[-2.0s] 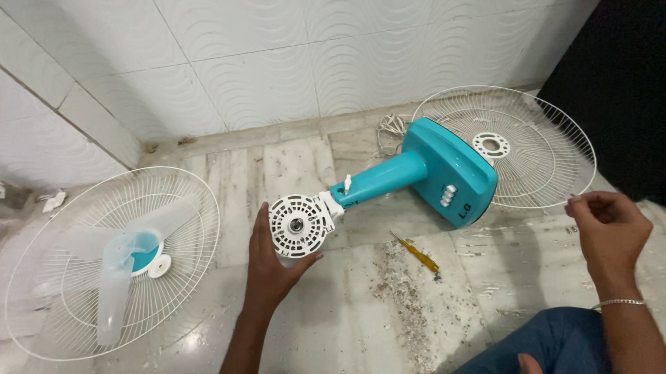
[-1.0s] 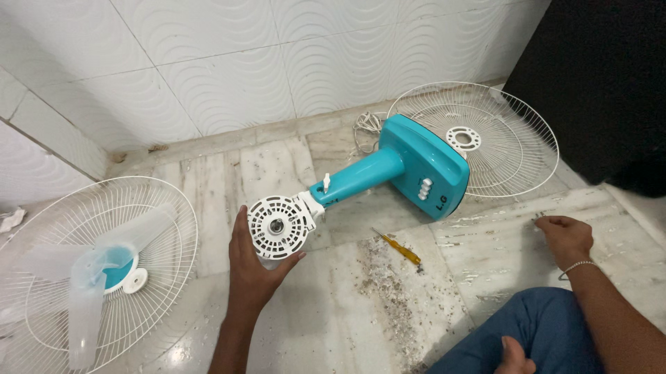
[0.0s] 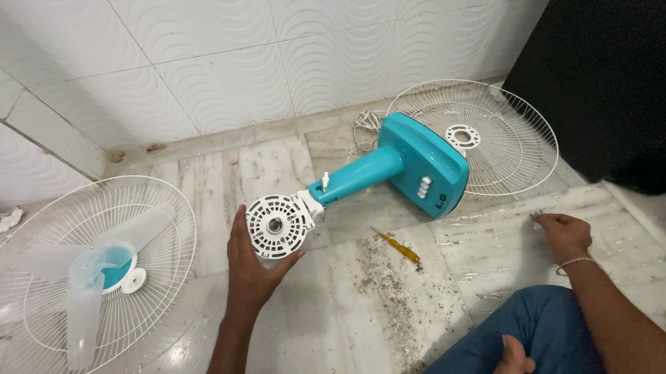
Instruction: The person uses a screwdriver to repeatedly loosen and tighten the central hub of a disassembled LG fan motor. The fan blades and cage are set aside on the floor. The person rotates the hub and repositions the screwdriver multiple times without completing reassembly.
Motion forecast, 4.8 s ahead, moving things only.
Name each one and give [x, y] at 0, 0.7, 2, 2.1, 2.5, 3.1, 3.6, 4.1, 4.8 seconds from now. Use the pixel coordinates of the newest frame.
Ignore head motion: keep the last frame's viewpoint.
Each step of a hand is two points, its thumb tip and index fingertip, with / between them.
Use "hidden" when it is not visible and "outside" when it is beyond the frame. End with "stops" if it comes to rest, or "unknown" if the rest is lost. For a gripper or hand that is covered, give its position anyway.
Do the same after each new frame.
yellow-handled screwdriver: [400, 246] [400, 246] [386, 256] [389, 253] [413, 203] [293, 203] [281, 244] [278, 248] [270, 257]
teal fan body with white motor housing: [368, 169] [367, 171] [358, 178] [357, 178] [357, 179] [357, 173] [354, 180] stops
left hand: [301, 254]/[240, 207] [299, 253]/[237, 207] [302, 260]/[235, 208] [302, 262]/[236, 210] [303, 262]/[238, 210] [302, 261]/[237, 214] [305, 265]/[241, 216] [308, 267]/[244, 218] [307, 262]/[245, 220]
right hand: [535, 219]/[544, 221] [515, 191]/[520, 195] [403, 264]/[400, 254] [404, 260]/[401, 250] [429, 206]/[428, 194] [314, 194]/[319, 189] [291, 245]/[296, 233] [288, 248]/[292, 237] [278, 259]/[282, 245]

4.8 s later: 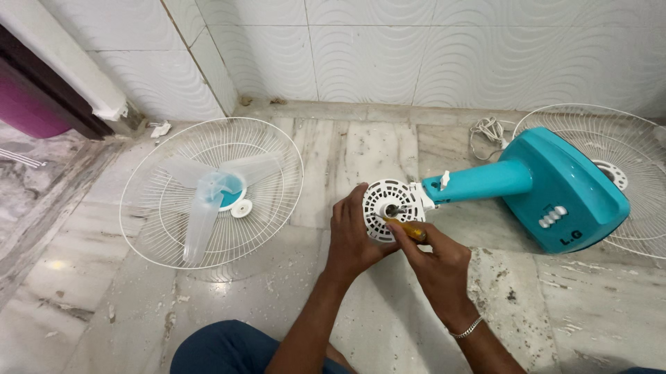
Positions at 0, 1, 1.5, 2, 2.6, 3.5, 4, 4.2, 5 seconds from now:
yellow-handled screwdriver: [402, 226] [395, 228] [396, 229] [392, 228] [385, 223] [407, 221] [398, 223] stops
right hand: [395, 232]/[402, 220] [392, 239]/[396, 221] [395, 241]/[392, 219] [399, 237]/[391, 222] [412, 239]/[385, 228] [402, 226]/[409, 216] [391, 232]/[400, 219] stops

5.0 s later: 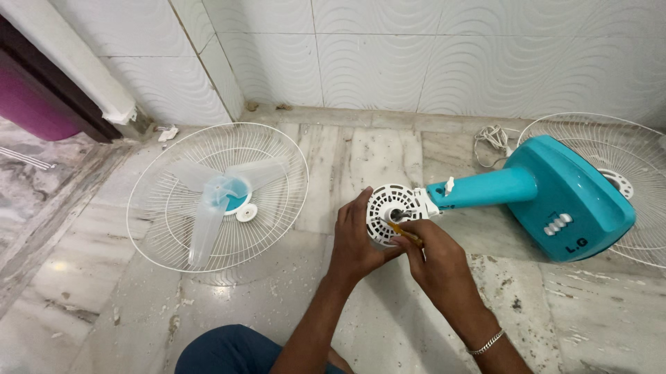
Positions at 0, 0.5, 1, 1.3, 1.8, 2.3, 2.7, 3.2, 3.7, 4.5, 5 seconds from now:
yellow-handled screwdriver: [403, 232] [394, 226] [396, 224] [396, 222] [397, 220] [420, 226] [412, 232] [405, 228] [397, 218] [393, 214] [419, 226]
right hand: [397, 239]/[404, 227] [409, 243]/[399, 228] [413, 234]/[400, 220] [400, 235]/[385, 215] [409, 233]/[402, 218] [415, 230]/[419, 223] [405, 236]/[410, 226] [397, 237]/[402, 220] [399, 226]/[396, 214] [397, 225]/[390, 212] [413, 227]/[418, 221]

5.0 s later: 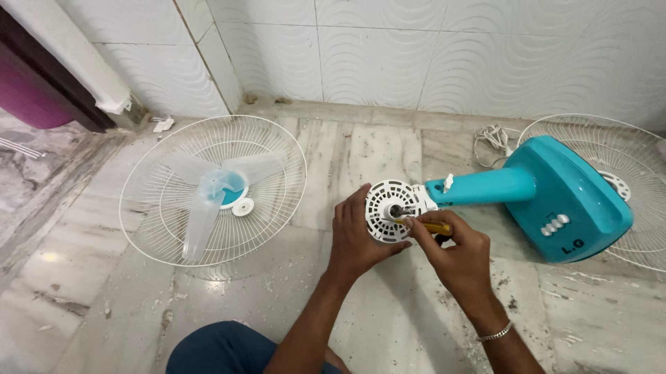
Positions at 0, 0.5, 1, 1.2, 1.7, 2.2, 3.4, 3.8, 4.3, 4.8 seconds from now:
yellow-handled screwdriver: [419, 224] [411, 227] [410, 228] [408, 228] [402, 223] hidden [413, 227] [410, 227] [410, 226] [397, 222]
right hand: [413, 225]/[418, 219] [405, 231]/[411, 221] [403, 232]/[411, 222] [401, 234]/[410, 222] [394, 230]/[400, 218] [383, 234]/[378, 229] [407, 233]/[413, 221] [404, 233]/[409, 221] [406, 230]/[413, 221] [393, 233]/[399, 219]

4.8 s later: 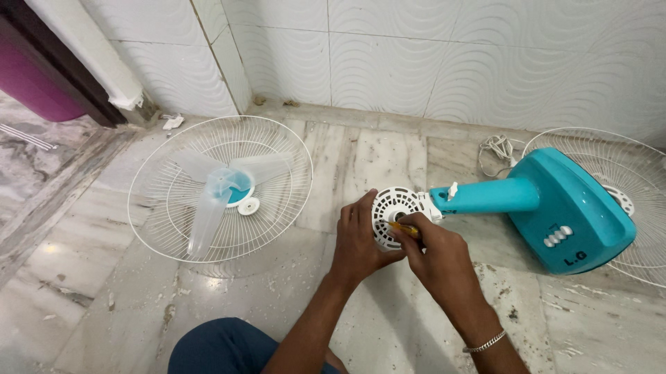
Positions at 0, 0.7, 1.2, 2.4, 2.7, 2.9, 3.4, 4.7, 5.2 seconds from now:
yellow-handled screwdriver: [402, 228] [413, 228] [421, 228] [414, 232] stops
right hand: [397, 238]/[404, 224] [412, 249]/[393, 240] [416, 235]/[420, 220] [409, 238]/[416, 226] [412, 238]/[417, 226] [411, 241]/[415, 226] [411, 238]/[416, 227] [405, 235]/[416, 228] [406, 234]/[416, 226]

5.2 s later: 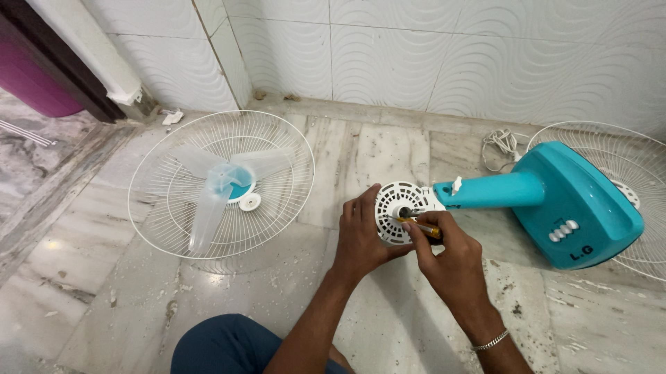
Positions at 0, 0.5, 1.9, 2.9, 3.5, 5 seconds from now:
yellow-handled screwdriver: [417, 225] [414, 223] [430, 220] [420, 225] [420, 228] [404, 227]
right hand: [409, 228]/[419, 220] [408, 228]/[418, 217] [427, 224]/[437, 214] [412, 228]/[422, 222] [411, 229]/[424, 226] [423, 256]/[407, 236]

